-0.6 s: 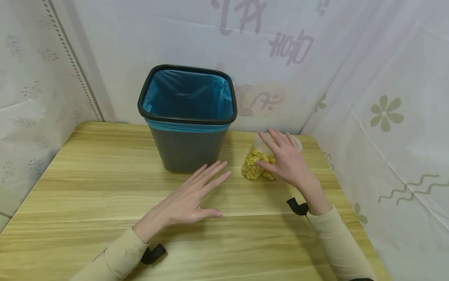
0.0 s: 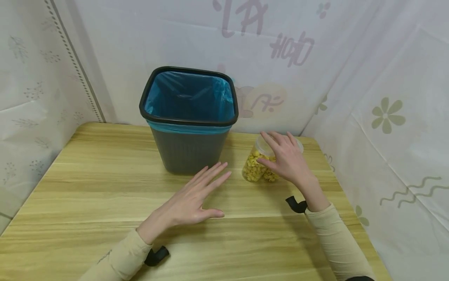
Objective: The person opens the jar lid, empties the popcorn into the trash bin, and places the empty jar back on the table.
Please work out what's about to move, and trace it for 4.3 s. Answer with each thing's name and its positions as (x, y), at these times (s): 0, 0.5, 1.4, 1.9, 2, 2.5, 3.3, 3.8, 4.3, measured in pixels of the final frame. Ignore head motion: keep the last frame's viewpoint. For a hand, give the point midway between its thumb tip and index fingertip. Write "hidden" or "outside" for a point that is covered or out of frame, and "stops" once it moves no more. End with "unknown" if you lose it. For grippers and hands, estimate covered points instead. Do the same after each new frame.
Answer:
clear plastic popcorn jar: (257, 162) (255, 162) (236, 172) (223, 177) (222, 177) (221, 175) (221, 172) (221, 172) (222, 177)
translucent round jar lid: (265, 145) (264, 145) (246, 156) (233, 163) (231, 164) (233, 163) (241, 165) (241, 165) (240, 171)
left hand: (222, 194) (223, 191) (222, 183) (218, 180) (217, 179) (218, 178) (215, 175) (215, 175) (217, 180)
right hand: (254, 147) (253, 147) (235, 157) (221, 165) (220, 166) (220, 166) (229, 161) (227, 162) (229, 176)

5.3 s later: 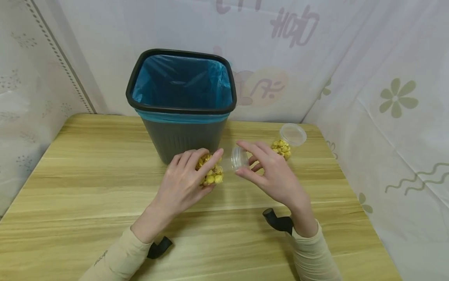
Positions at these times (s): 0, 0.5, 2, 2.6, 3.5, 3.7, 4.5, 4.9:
clear plastic popcorn jar: (218, 166) (216, 169) (212, 166) (208, 162) (201, 157) (200, 157) (197, 153) (195, 152)
translucent round jar lid: (241, 159) (236, 162) (248, 154) (245, 161) (238, 168) (237, 169) stops
left hand: (213, 170) (211, 170) (205, 169) (201, 164) (193, 160) (193, 159) (189, 156) (186, 154)
right hand: (231, 159) (228, 168) (239, 155) (232, 161) (229, 172) (229, 173) (228, 174) (225, 166)

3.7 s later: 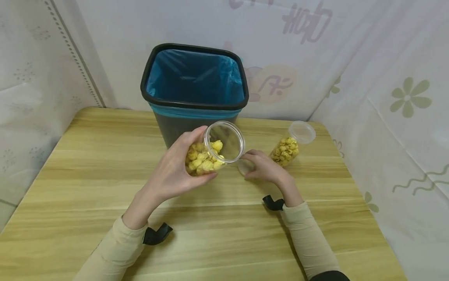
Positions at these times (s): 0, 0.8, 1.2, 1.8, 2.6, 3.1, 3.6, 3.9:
clear plastic popcorn jar: (213, 152) (210, 149) (207, 147) (203, 144) (187, 135) (183, 132) (173, 124) (166, 116)
left hand: (205, 154) (201, 151) (199, 150) (195, 147) (179, 139) (174, 136) (163, 127) (154, 119)
right hand: (236, 169) (236, 170) (232, 163) (239, 140) (251, 113) (250, 100) (245, 90) (241, 85)

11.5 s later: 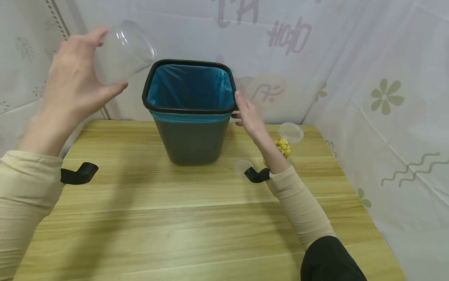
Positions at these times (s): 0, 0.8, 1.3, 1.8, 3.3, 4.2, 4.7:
clear plastic popcorn jar: (123, 55) (106, 79) (114, 104) (125, 130) (139, 146) stops
clear plastic popcorn jar: (282, 147) (282, 147) (282, 147) (282, 147) (278, 149) (278, 149) (272, 146)
left hand: (107, 56) (96, 74) (106, 98) (116, 122) (127, 139) (115, 132) (113, 125)
right hand: (229, 93) (259, 97) (277, 103) (286, 108) (281, 127) (283, 127) (278, 121)

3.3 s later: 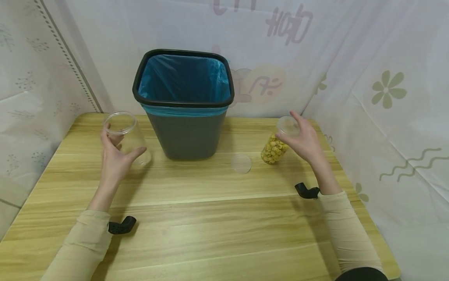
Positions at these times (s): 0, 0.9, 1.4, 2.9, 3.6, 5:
clear plastic popcorn jar: (277, 145) (277, 145) (271, 143) (230, 156) (218, 159) (218, 158)
translucent round jar lid: (288, 126) (289, 127) (285, 123) (245, 135) (234, 139) (233, 145)
left hand: (118, 134) (105, 127) (102, 120) (155, 138) (195, 153) (214, 162)
right hand: (279, 121) (281, 122) (277, 116) (236, 131) (226, 137) (225, 143)

